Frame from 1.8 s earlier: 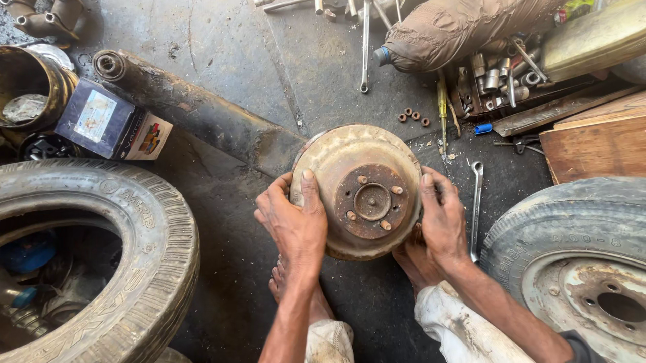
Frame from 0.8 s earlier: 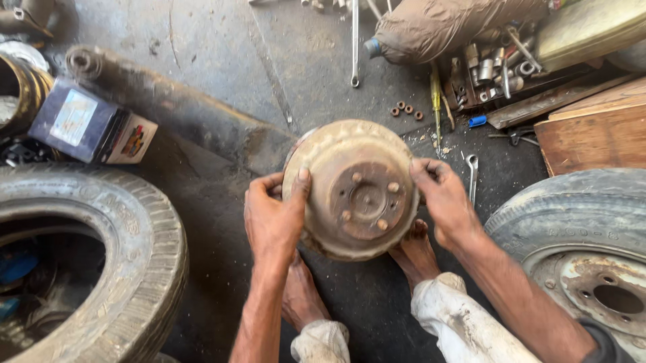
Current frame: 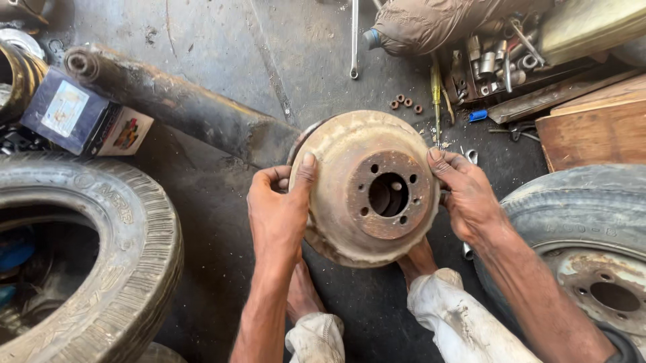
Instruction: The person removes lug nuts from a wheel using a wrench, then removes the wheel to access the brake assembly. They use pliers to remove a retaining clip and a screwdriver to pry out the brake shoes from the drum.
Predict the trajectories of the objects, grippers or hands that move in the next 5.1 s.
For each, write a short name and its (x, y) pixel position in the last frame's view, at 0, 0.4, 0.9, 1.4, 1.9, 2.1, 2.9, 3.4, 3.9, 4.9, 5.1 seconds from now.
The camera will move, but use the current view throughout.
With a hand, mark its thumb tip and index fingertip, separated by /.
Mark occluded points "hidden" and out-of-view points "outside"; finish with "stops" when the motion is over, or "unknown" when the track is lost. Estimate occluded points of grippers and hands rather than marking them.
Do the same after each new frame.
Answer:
rusty brake drum: (365, 189) (374, 178) (365, 35) outside outside (238, 7) (245, 24) stops
suspension arm with brake assembly: (262, 141) (262, 141) (262, 141) (262, 141) (262, 141) (262, 141) (319, 169) (333, 148) (309, 151) (328, 158) (328, 158)
left hand: (311, 160)/(294, 175) (307, 145)/(293, 157) outside (177, 85)/(173, 83) (261, 168)/(258, 168) (267, 172)/(269, 172) (255, 153)/(274, 146) (333, 80)/(313, 88) (416, 131)/(386, 126) (286, 241)/(279, 245) (286, 244)/(285, 246)
right hand: (434, 153)/(425, 158) (456, 139)/(435, 142) outside outside (247, 22)/(247, 22) (283, 40)/(278, 24) (360, 128)/(374, 145) (374, 177)/(351, 182) (350, 194)/(331, 201) (371, 174)/(375, 178) (373, 173)/(377, 176)

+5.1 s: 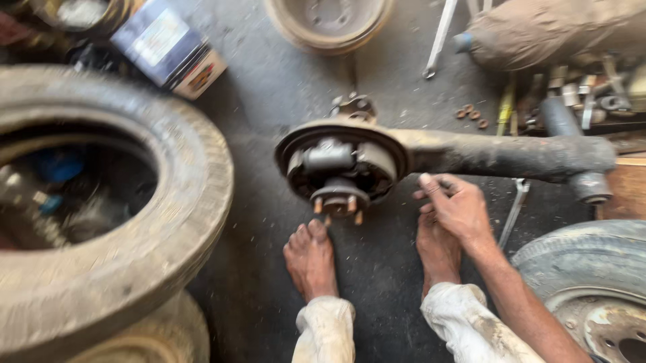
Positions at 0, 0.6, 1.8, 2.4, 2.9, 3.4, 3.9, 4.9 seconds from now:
suspension arm with brake assembly: (378, 156) (378, 156) (378, 156) (378, 156) (378, 156) (391, 162) (396, 154) (390, 157)
red-handled pliers: hidden hidden hidden hidden (630, 233) (433, 317) (386, 260) (396, 252)
left hand: (316, 227)/(311, 229) (332, 239)/(319, 237) (262, 154)/(255, 146) (247, 150)/(246, 144) (259, 139)/(260, 132) (324, 119)/(320, 105) (357, 114)/(349, 117) (351, 119)/(342, 128)
right hand: (424, 179)/(423, 183) (439, 181)/(440, 185) outside outside (623, 150)/(593, 157) (441, 303)/(428, 277) (370, 293)/(385, 270) (384, 284)/(389, 261)

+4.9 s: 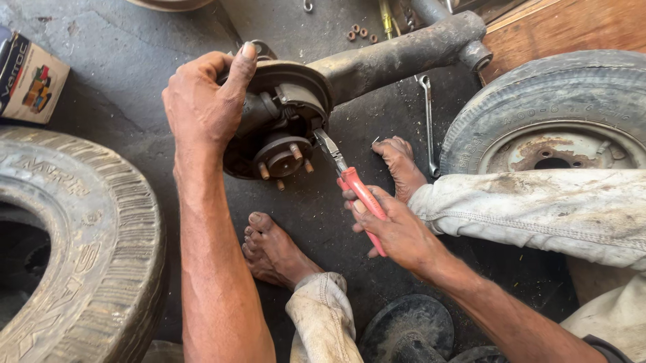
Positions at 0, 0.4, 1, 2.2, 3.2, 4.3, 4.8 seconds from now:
red-handled pliers: (352, 182) (351, 181) (350, 181) (349, 187) (353, 167) (348, 177) (354, 183)
left hand: (254, 49)/(245, 74) (254, 51)/(245, 73) (252, 53)/(245, 72) (252, 54)/(247, 76) (253, 54)/(244, 74) (307, 111)/(288, 58) (305, 112)/(290, 59)
right hand: (356, 214)/(349, 196) (356, 210)/(348, 193) (353, 209)/(347, 196) (355, 191)/(342, 195) (353, 196)/(352, 181) (368, 198)/(353, 191) (354, 218)/(353, 191)

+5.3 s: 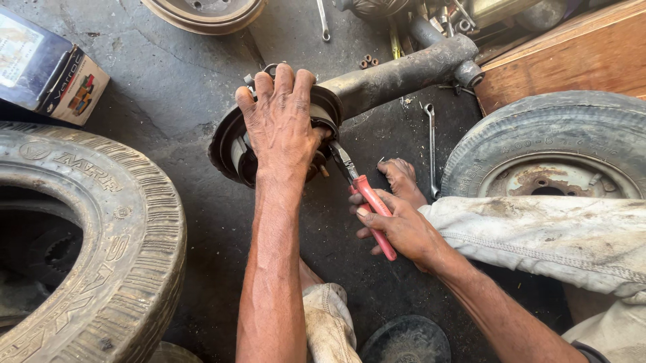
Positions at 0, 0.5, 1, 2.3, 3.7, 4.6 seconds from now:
right hand: (361, 212)/(355, 200) (361, 205)/(357, 196) (361, 201)/(351, 191) (370, 187)/(349, 192) (355, 210)/(355, 193) (361, 226)/(351, 200)

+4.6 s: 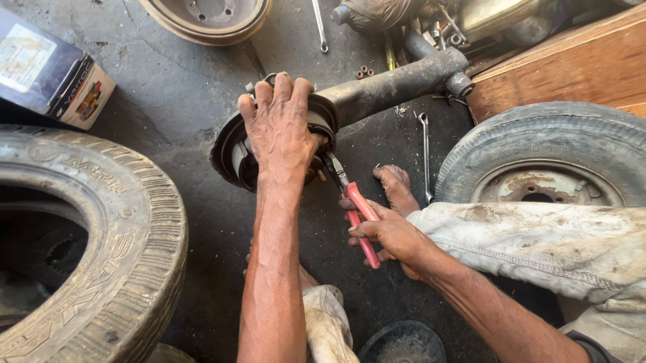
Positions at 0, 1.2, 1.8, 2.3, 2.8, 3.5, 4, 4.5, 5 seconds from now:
suspension arm with brake assembly: (320, 119) (321, 120) (322, 123) (323, 121) (300, 126) (303, 130) (298, 132) stops
red-handled pliers: (354, 200) (364, 196) (355, 201) (357, 228) (312, 251) (283, 239) (280, 238) (281, 235) (290, 235)
left hand: (308, 134)/(307, 94) (304, 130)/(307, 93) (295, 129)/(303, 93) (301, 136)/(309, 94) (215, 156)/(185, 129) (210, 169)/(225, 152) (203, 172)/(221, 151) (209, 170)/(225, 148) (208, 172)/(226, 148)
right hand: (355, 229)/(346, 205) (356, 211)/(362, 181) (360, 207)/(356, 188) (360, 247)/(346, 230) (314, 281)/(308, 262) (280, 273)/(286, 246) (280, 271)/(285, 245) (275, 262)/(289, 245) (289, 261)/(297, 240)

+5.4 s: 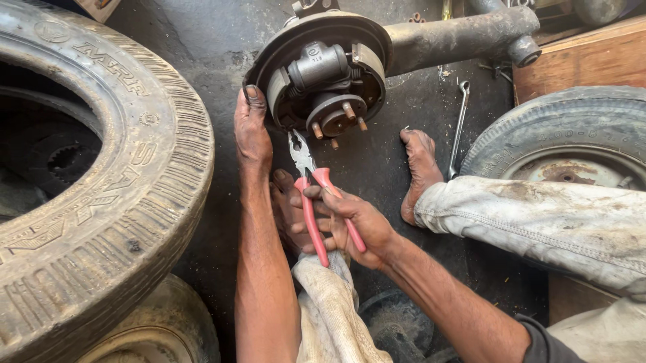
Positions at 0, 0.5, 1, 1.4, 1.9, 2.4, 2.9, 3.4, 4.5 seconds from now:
left hand: (250, 87)/(267, 72) (251, 89)/(268, 75) (302, 156)/(308, 165) (308, 160)/(323, 166) (296, 161)/(315, 166) (295, 160)/(314, 163) (317, 170)/(316, 167) (323, 179)/(305, 165) (319, 171)/(311, 153)
right hand: (328, 189)/(305, 190) (346, 177)/(310, 178) (349, 181)/(316, 179) (348, 183)/(325, 184) (336, 196)/(312, 200) (329, 204)/(306, 214) (333, 205)/(317, 223) (335, 202)/(320, 223) (334, 205)/(328, 208)

